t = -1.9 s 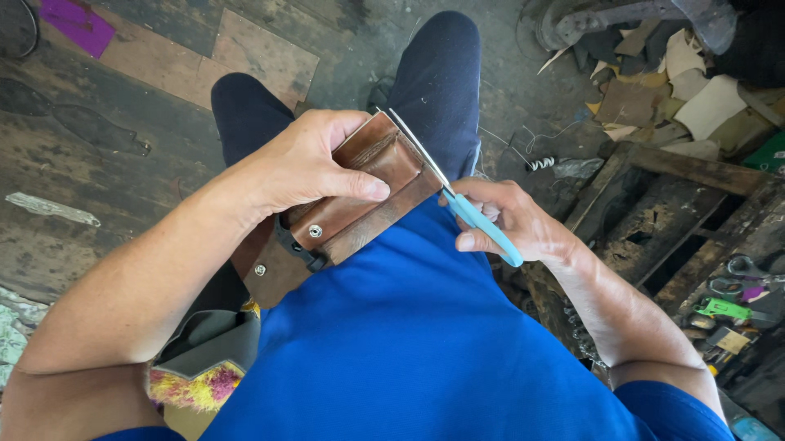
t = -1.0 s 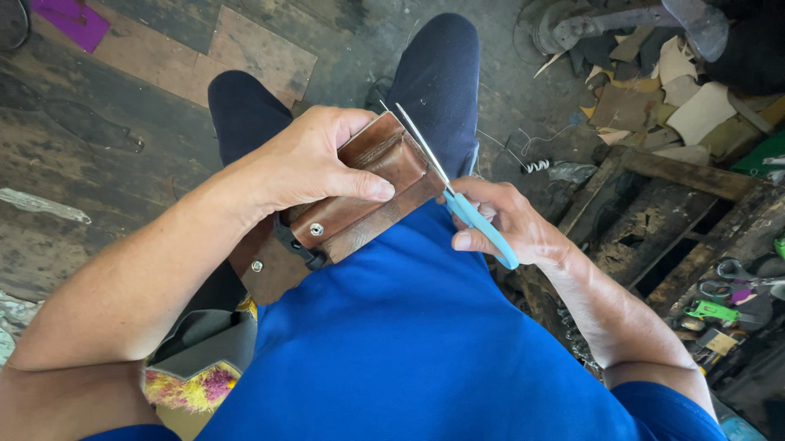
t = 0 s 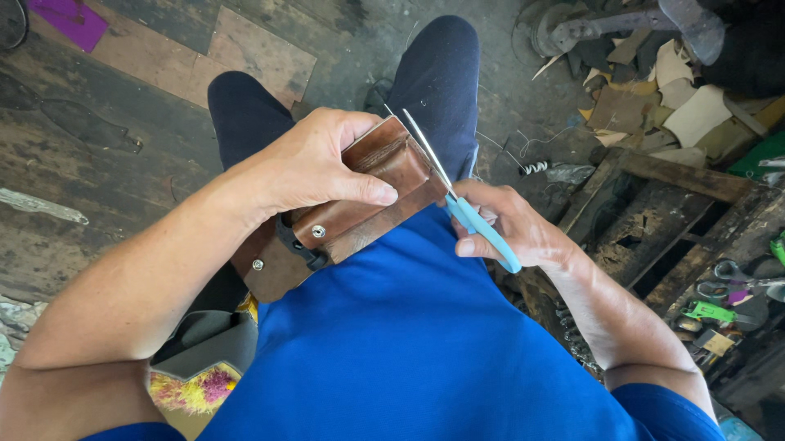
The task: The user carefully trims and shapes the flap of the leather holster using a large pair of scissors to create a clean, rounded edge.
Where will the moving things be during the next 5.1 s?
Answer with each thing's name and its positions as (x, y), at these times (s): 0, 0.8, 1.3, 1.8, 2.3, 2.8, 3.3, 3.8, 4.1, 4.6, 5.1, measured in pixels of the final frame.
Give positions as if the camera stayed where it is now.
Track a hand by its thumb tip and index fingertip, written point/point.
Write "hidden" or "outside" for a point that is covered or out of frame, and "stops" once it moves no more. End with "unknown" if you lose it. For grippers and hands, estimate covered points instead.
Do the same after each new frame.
scissors with light blue handles: (454, 197) (452, 198) (454, 203) (455, 204) (461, 203) (464, 209) (462, 209) (456, 213) (467, 205) (458, 208) (459, 210)
left hand: (402, 206)/(406, 169) (403, 209)/(405, 171) (401, 210)/(406, 170) (403, 212)/(405, 172) (397, 203)/(410, 158) (392, 205)/(406, 158) (397, 202)/(411, 154) (393, 199)/(405, 155) stops
right hand: (454, 250)/(436, 209) (454, 250)/(442, 208) (456, 253)/(438, 215) (458, 253)/(445, 211) (463, 258)/(445, 221) (470, 264)/(452, 222) (463, 261)/(451, 220) (450, 252)/(449, 219) (469, 259)/(452, 219) (461, 261)/(450, 220) (456, 254)/(450, 224)

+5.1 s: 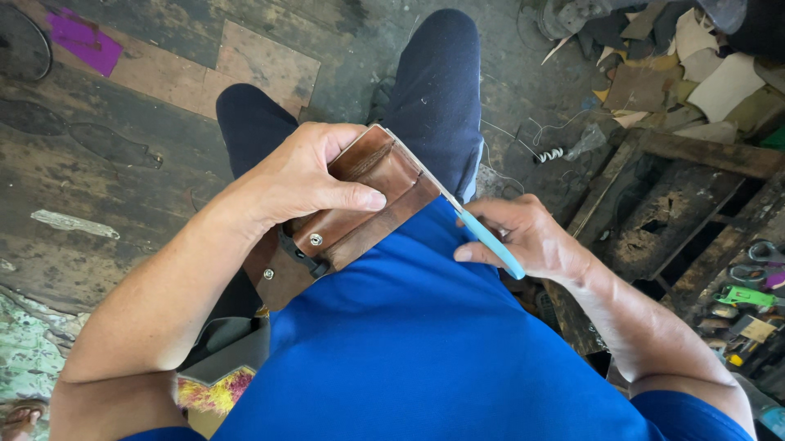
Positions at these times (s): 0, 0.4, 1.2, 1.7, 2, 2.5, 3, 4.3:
scissors with light blue handles: (460, 209) (461, 210) (448, 194) (431, 179) (430, 178) (433, 180) (432, 179) (468, 196)
left hand: (388, 206)/(397, 164) (389, 208)/(399, 163) (381, 138)/(392, 155) (379, 135)/(390, 163) (377, 135)/(391, 160) (384, 139)/(400, 160) (386, 141)/(390, 169) (352, 208)/(374, 137)
right hand: (459, 253)/(452, 224) (463, 263)/(451, 224) (453, 244)/(435, 208) (429, 236)/(416, 195) (433, 232)/(422, 199) (435, 229)/(427, 198) (435, 232)/(424, 196) (470, 247)/(457, 232)

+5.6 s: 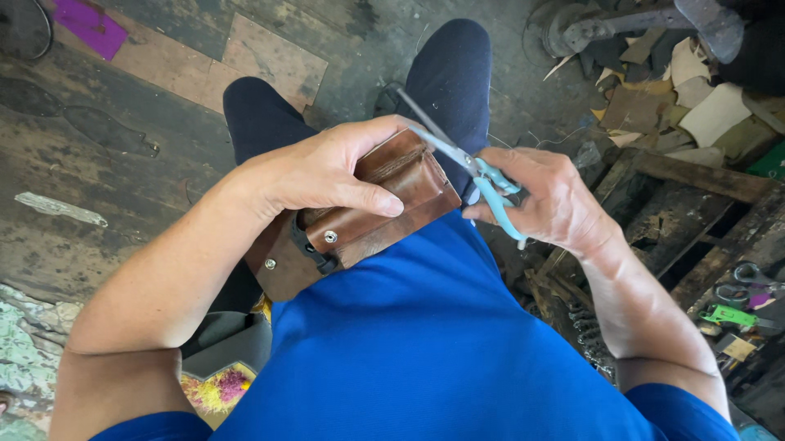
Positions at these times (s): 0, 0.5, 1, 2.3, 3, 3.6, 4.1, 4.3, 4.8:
scissors with light blue handles: (473, 168) (471, 161) (474, 161) (492, 164) (505, 165) (510, 163) (510, 164) (513, 161) (497, 128)
left hand: (404, 211)/(442, 140) (412, 216)/(449, 151) (410, 217)/(443, 155) (410, 219)/(454, 161) (412, 218)/(462, 166) (418, 224)/(466, 171) (418, 225)/(463, 173) (417, 222)/(466, 171) (406, 143)/(436, 141)
right hand: (465, 210)/(473, 163) (476, 198)/(480, 161) (483, 187)/(488, 159) (498, 206)/(503, 160) (518, 208)/(516, 158) (528, 192)/(533, 147) (532, 189)/(534, 147) (534, 202)/(528, 163) (485, 193)/(463, 157)

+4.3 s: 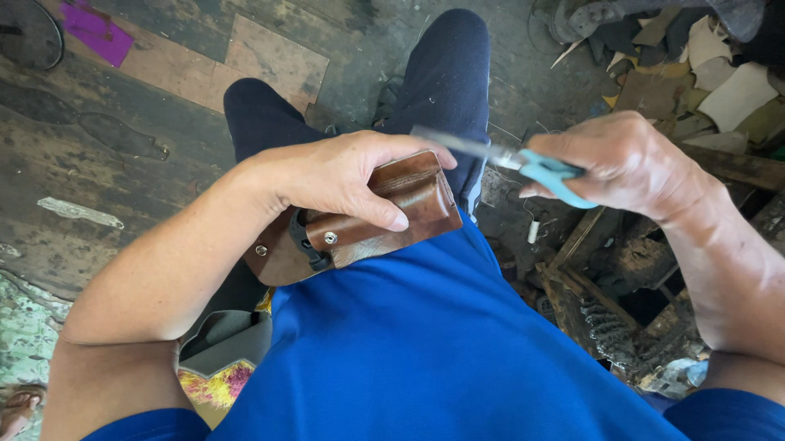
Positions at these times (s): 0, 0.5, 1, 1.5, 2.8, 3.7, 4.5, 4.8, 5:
brown leather holster: (356, 224) (350, 211) (339, 185) (357, 182) (344, 182) (350, 187) stops
scissors with light blue handles: (505, 157) (486, 123) (486, 110) (494, 69) (469, 154) (480, 160) stops
left hand: (402, 224)/(453, 169) (392, 143)/(423, 139) (361, 99)/(393, 68) (371, 172)/(402, 128) (379, 146)/(392, 111) (377, 152)/(404, 92) (379, 148)/(409, 68) stops
right hand: (528, 199)/(520, 159) (475, 191)/(454, 154) (435, 175)/(441, 126) (428, 136)/(446, 86) (466, 207)/(460, 161) (477, 213)/(471, 172) stops

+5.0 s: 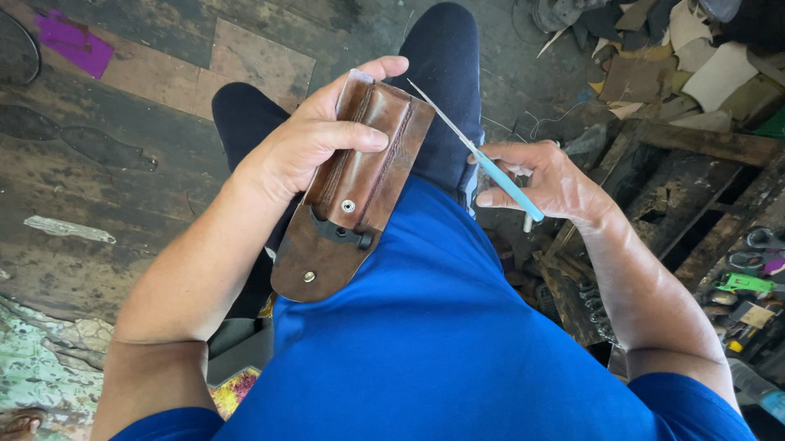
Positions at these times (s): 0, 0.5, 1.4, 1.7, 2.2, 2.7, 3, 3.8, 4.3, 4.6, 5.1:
scissors with light blue handles: (476, 152) (477, 150) (477, 148) (476, 147) (476, 145) (442, 133) stops
left hand: (381, 141)/(404, 64) (384, 139)/(406, 61) (383, 134)/(406, 56) (384, 132)/(404, 55) (382, 132)/(404, 57) (377, 118)/(385, 48) (373, 118)/(383, 52) (378, 120)/(384, 51) (377, 117)/(384, 43) stops
right hand: (481, 203)/(469, 160) (483, 201)/(470, 156) (484, 199)/(469, 157) (481, 196)/(471, 153) (481, 200)/(467, 162) (427, 182)/(429, 148) stops

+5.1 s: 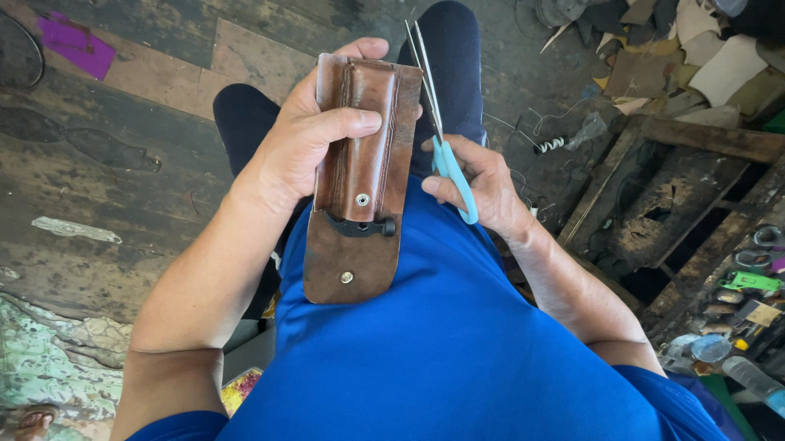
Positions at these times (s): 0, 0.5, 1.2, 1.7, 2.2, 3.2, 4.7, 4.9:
brown leather holster: (362, 178) (362, 179) (363, 180) (358, 151) (387, 124) (456, 155) (423, 173) (447, 145)
scissors with light blue handles: (439, 134) (439, 135) (444, 136) (480, 109) (485, 99) (532, 28) (479, 38) (580, 77)
left hand: (376, 121)/(381, 47) (378, 123)/(380, 50) (377, 127)/(384, 53) (367, 82)/(372, 25) (314, 5)/outside (352, 174)/(355, 90) (416, 204)/(428, 126) (425, 212)/(434, 136)
right hand: (426, 184)/(424, 150) (425, 185)/(424, 152) (432, 186)/(430, 155) (452, 181)/(442, 129) (441, 169)/(443, 111) (491, 107)/(518, 24) (443, 100)/(420, 25) (496, 20)/(495, 19)

